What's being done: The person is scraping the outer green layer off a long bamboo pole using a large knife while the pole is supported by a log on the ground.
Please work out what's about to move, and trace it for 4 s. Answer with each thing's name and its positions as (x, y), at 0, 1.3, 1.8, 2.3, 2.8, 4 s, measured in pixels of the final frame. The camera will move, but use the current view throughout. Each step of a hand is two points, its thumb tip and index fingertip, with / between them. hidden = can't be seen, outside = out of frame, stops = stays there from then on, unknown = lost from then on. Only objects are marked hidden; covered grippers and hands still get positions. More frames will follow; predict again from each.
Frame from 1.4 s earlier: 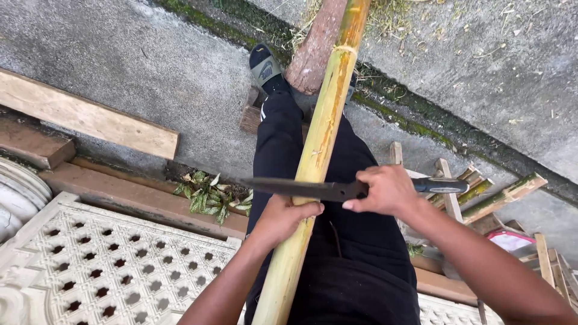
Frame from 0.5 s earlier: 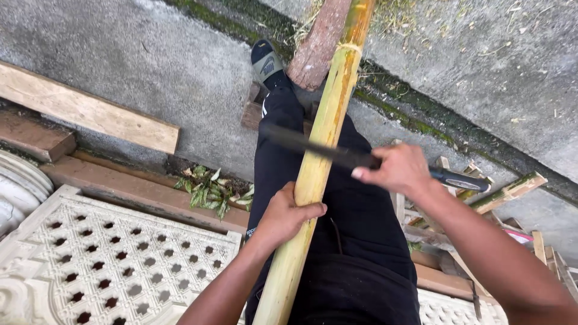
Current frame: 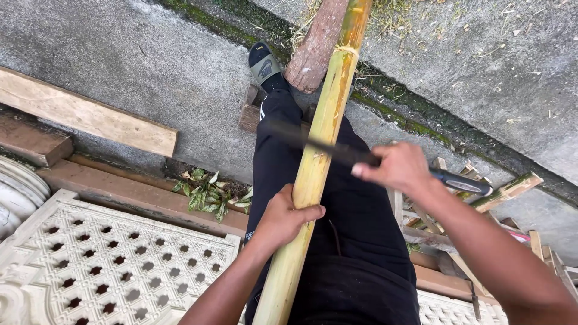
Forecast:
large knife with dark handle: (370, 160) (372, 168) (374, 166) (369, 164) (360, 182) (354, 169)
right hand: (354, 173)/(382, 173) (353, 184)/(377, 183) (357, 177)/(378, 171) (353, 176)/(373, 174) (348, 197)/(375, 185) (342, 183)/(368, 172)

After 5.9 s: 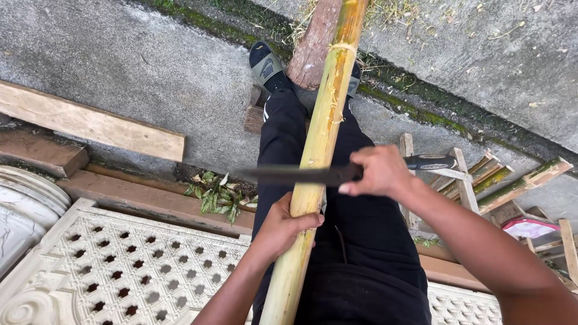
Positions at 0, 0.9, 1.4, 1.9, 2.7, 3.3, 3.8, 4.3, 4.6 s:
long bamboo pole: (316, 159) (316, 157) (317, 158) (318, 160) (321, 154) (321, 154) (324, 152) stops
large knife with dark handle: (350, 172) (358, 155) (354, 158) (360, 158) (369, 127) (368, 126) (369, 125) (380, 137) (371, 155)
left hand: (320, 218)/(312, 201) (320, 218)/(311, 200) (322, 219)/(313, 201) (320, 223)/(310, 208) (387, 194)/(363, 181) unknown
right hand: (342, 192)/(361, 170) (345, 171)/(369, 155) (342, 170)/(369, 155) (344, 172)/(368, 157) (353, 137)/(372, 134) (351, 134)/(375, 136) (352, 132)/(376, 137) (357, 152)/(389, 150) (353, 165)/(377, 153)

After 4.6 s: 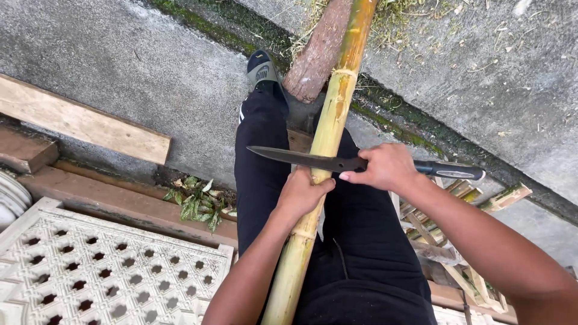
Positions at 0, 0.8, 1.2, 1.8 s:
large knife with dark handle: (361, 165) (379, 138) (383, 129) (379, 125)
right hand: (345, 174)/(366, 164) (360, 151)/(381, 141) (363, 139)/(386, 138) (361, 142)/(383, 139)

